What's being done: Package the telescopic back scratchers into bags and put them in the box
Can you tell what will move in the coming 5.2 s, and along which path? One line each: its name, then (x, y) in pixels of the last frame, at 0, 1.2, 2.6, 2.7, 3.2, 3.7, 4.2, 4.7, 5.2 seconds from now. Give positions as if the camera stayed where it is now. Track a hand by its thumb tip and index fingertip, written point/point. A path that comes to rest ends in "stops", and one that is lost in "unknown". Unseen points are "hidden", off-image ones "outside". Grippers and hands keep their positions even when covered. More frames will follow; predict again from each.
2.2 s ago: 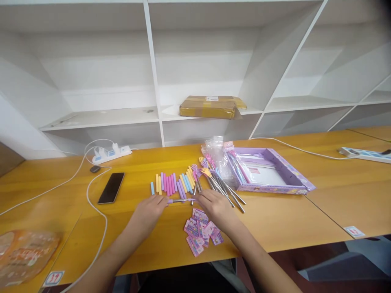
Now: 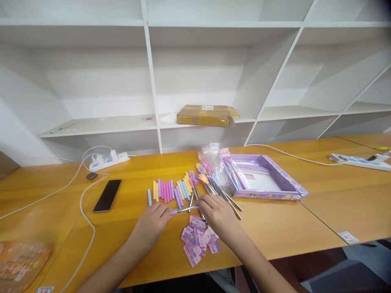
purple telescopic back scratcher: (185, 209) (194, 202) (172, 193) (172, 192) (173, 193) (175, 194) (175, 195) (170, 189) (169, 189)
clear plastic bag: hidden hidden hidden hidden hidden (217, 165) (217, 161) (218, 150) (155, 192)
left hand: (171, 216)/(171, 215) (124, 210)/(126, 205) (165, 199)/(167, 200) (165, 200)/(166, 199) (166, 201)/(168, 199) (167, 202)/(169, 201) (167, 202)/(169, 201) (165, 200)/(169, 195) (172, 205)/(170, 211)
right hand: (201, 207)/(197, 209) (263, 197)/(259, 195) (226, 174)/(228, 171) (229, 173)/(229, 170) (229, 174)/(228, 173) (227, 170)/(228, 171) (225, 175)/(228, 170) (220, 166)/(220, 167) (193, 185)/(178, 193)

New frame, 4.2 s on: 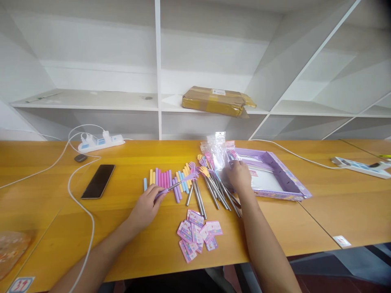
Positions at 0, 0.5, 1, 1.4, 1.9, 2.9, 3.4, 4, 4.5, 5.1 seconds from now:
purple telescopic back scratcher: (173, 186) (169, 179) (167, 180) (177, 188) (190, 185) (172, 188) (163, 185) (151, 187) (148, 184) (153, 186)
clear plastic bag: (220, 152) (227, 141) (152, 184) (159, 186) (136, 181) (151, 182) (141, 176) (140, 182) (146, 181) (152, 185)
left hand: (164, 194)/(167, 192) (163, 192)/(166, 186) (170, 198)/(167, 204) (174, 205)/(172, 210) (149, 180)/(150, 183) (152, 182)/(153, 180) (148, 179)/(149, 180) (162, 190)/(163, 190) stops
right hand: (227, 168)/(231, 163) (228, 159)/(226, 160) (197, 178)/(178, 185) (187, 184)/(175, 188) (192, 186)/(188, 186) (182, 193)/(178, 189) (182, 197)/(178, 199) (177, 202)/(179, 198) (176, 214)/(173, 195) (179, 213)/(178, 208)

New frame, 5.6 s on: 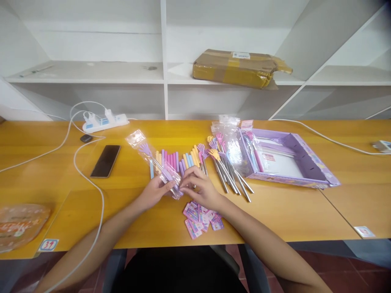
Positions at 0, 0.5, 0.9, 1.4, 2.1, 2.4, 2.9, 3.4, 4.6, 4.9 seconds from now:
purple telescopic back scratcher: (159, 168) (161, 170) (169, 186) (165, 210) (165, 230) (164, 229) (165, 231) (168, 231) (169, 230) (171, 232)
clear plastic bag: (156, 164) (155, 163) (166, 178) (165, 205) (166, 221) (165, 221) (165, 224) (170, 223) (171, 222) (173, 223)
pink and purple label card: hidden hidden hidden hidden (185, 186) (186, 179) (175, 192) (180, 179) (184, 179) (183, 183)
pink and purple label card: hidden hidden hidden (190, 210) (174, 194) (174, 194) hidden hidden hidden hidden
left hand: (176, 182)/(178, 180) (181, 192)/(179, 187) (168, 174)/(168, 171) (163, 169)/(166, 170) (167, 173)/(167, 185) (165, 174)/(166, 187) (169, 177)/(170, 189) (178, 187)/(178, 181) (178, 185)/(181, 183) (182, 190)/(185, 186)
right hand: (182, 190)/(181, 189) (182, 185)/(181, 181) (181, 211)/(185, 208) (193, 210)/(190, 198) (190, 183)/(193, 187) (191, 175)/(195, 178) (187, 197)/(175, 193) (190, 181)/(186, 173) (193, 178)/(190, 176) (190, 181)/(182, 174)

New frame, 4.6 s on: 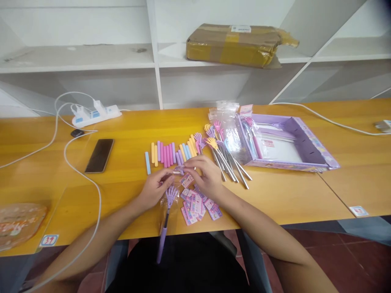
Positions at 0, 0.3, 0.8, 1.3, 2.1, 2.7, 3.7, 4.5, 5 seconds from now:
purple telescopic back scratcher: (166, 222) (168, 223) (168, 222) (167, 221) (166, 221) (166, 224) (174, 193) (223, 159) (249, 141)
clear plastic bag: (167, 214) (170, 215) (169, 214) (169, 213) (167, 214) (167, 217) (169, 186) (222, 154) (250, 137)
pink and purple label card: (179, 170) (179, 174) (178, 172) (175, 171) (175, 174) (172, 175) (145, 154) (209, 132) (253, 116)
left hand: (174, 177)/(177, 175) (178, 181)/(182, 178) (173, 176)/(178, 177) (173, 175)/(178, 173) (170, 172)/(168, 160) (175, 178)/(178, 176) (151, 156)/(151, 155) (154, 160)/(161, 161) (157, 163)/(163, 163)
right hand: (188, 169)/(185, 167) (185, 173)/(177, 166) (186, 170)/(175, 164) (185, 172)/(179, 168) (184, 169)/(176, 167) (184, 183)/(176, 182) (177, 209)/(174, 195) unknown

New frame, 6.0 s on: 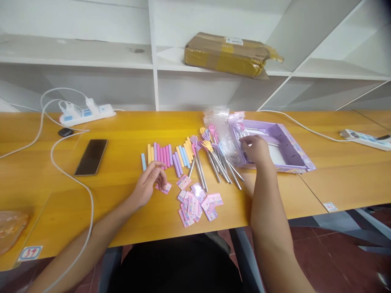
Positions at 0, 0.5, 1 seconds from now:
left hand: (159, 168)/(166, 169) (174, 162)/(174, 157) (183, 152)/(186, 133)
right hand: (244, 143)/(239, 141) (236, 124)/(216, 124) (234, 143)/(176, 140)

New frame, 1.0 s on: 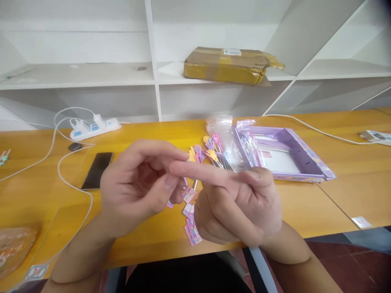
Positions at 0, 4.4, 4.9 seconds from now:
left hand: (180, 179)/(183, 160) (150, 155)/(221, 164) unknown
right hand: (235, 166)/(173, 167) (215, 155)/(214, 154) (223, 151)/(217, 150)

